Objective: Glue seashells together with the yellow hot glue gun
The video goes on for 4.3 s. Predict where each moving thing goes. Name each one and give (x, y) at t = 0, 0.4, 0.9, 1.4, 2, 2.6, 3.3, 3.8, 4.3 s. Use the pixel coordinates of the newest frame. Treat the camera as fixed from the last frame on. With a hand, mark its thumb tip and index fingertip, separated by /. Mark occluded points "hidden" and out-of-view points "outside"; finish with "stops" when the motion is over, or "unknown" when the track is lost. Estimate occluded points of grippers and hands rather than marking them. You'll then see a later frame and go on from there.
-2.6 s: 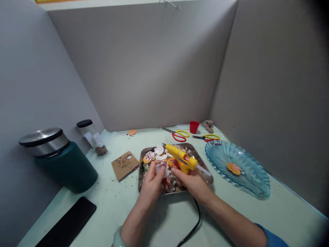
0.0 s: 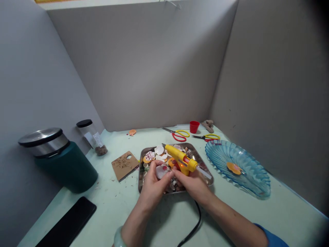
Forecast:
yellow hot glue gun: (182, 160) (183, 159) (185, 160) (187, 158) (187, 159) (183, 160) (177, 165) (177, 164) hidden
white seashell cluster with pink marks: (163, 172) (164, 173) (165, 174) (166, 171) (164, 172) (156, 167) (152, 166) (151, 165) (149, 164)
left hand: (173, 168)/(164, 168) (165, 163)/(163, 170) (165, 163)/(163, 170) (173, 169)/(169, 163) (169, 165)/(166, 168) (162, 163)/(157, 162) (159, 161)/(153, 162) (157, 160)/(152, 162) (154, 159)/(149, 161)
right hand: (173, 168)/(172, 167) (172, 168)/(172, 168) (173, 167)/(172, 166) (174, 164)/(174, 164) (174, 165)/(175, 166) (174, 168)/(172, 170) (170, 171)/(165, 163) (171, 172)/(168, 168) unknown

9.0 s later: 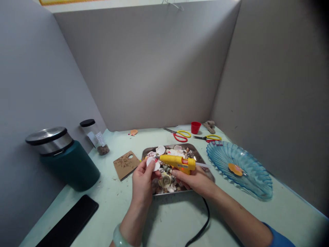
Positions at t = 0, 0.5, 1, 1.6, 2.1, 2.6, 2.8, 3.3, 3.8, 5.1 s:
yellow hot glue gun: (179, 163) (183, 156) (184, 157) stops
white seashell cluster with pink marks: (153, 163) (161, 170) (165, 173) (164, 171) (166, 172) (167, 172) (167, 172) (166, 171) (167, 173) (164, 171)
left hand: (157, 160)/(156, 159) (167, 164)/(162, 166) (172, 167)/(165, 169) (170, 165)/(164, 168) (173, 169)/(166, 168) (174, 169)/(166, 169) (173, 169)/(166, 169) (173, 168)/(164, 168) (173, 169)/(166, 170) (172, 168)/(165, 166)
right hand: (173, 171)/(174, 173) (172, 169)/(175, 164) (173, 169)/(175, 166) (172, 170)/(175, 167) (174, 169)/(175, 167) stops

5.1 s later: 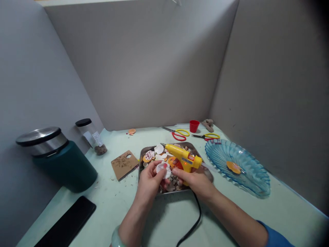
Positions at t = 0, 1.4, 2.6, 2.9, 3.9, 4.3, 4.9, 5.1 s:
left hand: (171, 168)/(163, 165) (171, 167)/(167, 170) (170, 167)/(165, 170) (173, 167)/(167, 169) (173, 167)/(167, 168) (172, 168)/(168, 170) (170, 166)/(164, 167) (171, 166)/(163, 168)

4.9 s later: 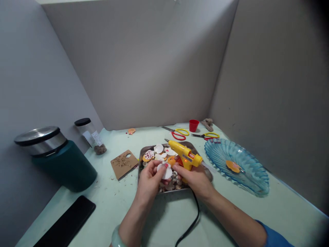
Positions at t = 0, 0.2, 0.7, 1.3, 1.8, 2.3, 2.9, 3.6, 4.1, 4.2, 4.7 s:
left hand: (170, 165)/(164, 166) (170, 165)/(163, 167) (170, 165)/(163, 168) (171, 166)/(166, 163) (169, 164)/(164, 166) (169, 167)/(167, 164) (175, 175)/(173, 171) (167, 163)/(170, 166) (171, 165)/(169, 169) (170, 165)/(169, 168) (169, 164)/(166, 167)

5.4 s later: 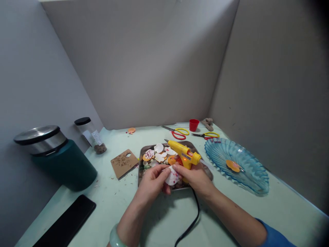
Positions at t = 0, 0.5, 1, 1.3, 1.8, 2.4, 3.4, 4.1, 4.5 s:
yellow hot glue gun: (185, 153) (186, 154) (179, 159) (177, 164) (172, 167) stops
white seashell cluster with pink marks: (172, 175) (170, 170) (158, 160) (153, 160) stops
left hand: (174, 168)/(174, 172) (170, 164)/(167, 166) (157, 158)/(154, 158) (153, 156)/(150, 157) (153, 158)/(150, 159) (156, 157)/(152, 157) stops
right hand: (174, 164)/(174, 161) (174, 161)/(174, 159) (172, 168)/(170, 165) (171, 171)/(172, 169) (171, 174)/(172, 174) (172, 176)/(173, 176) stops

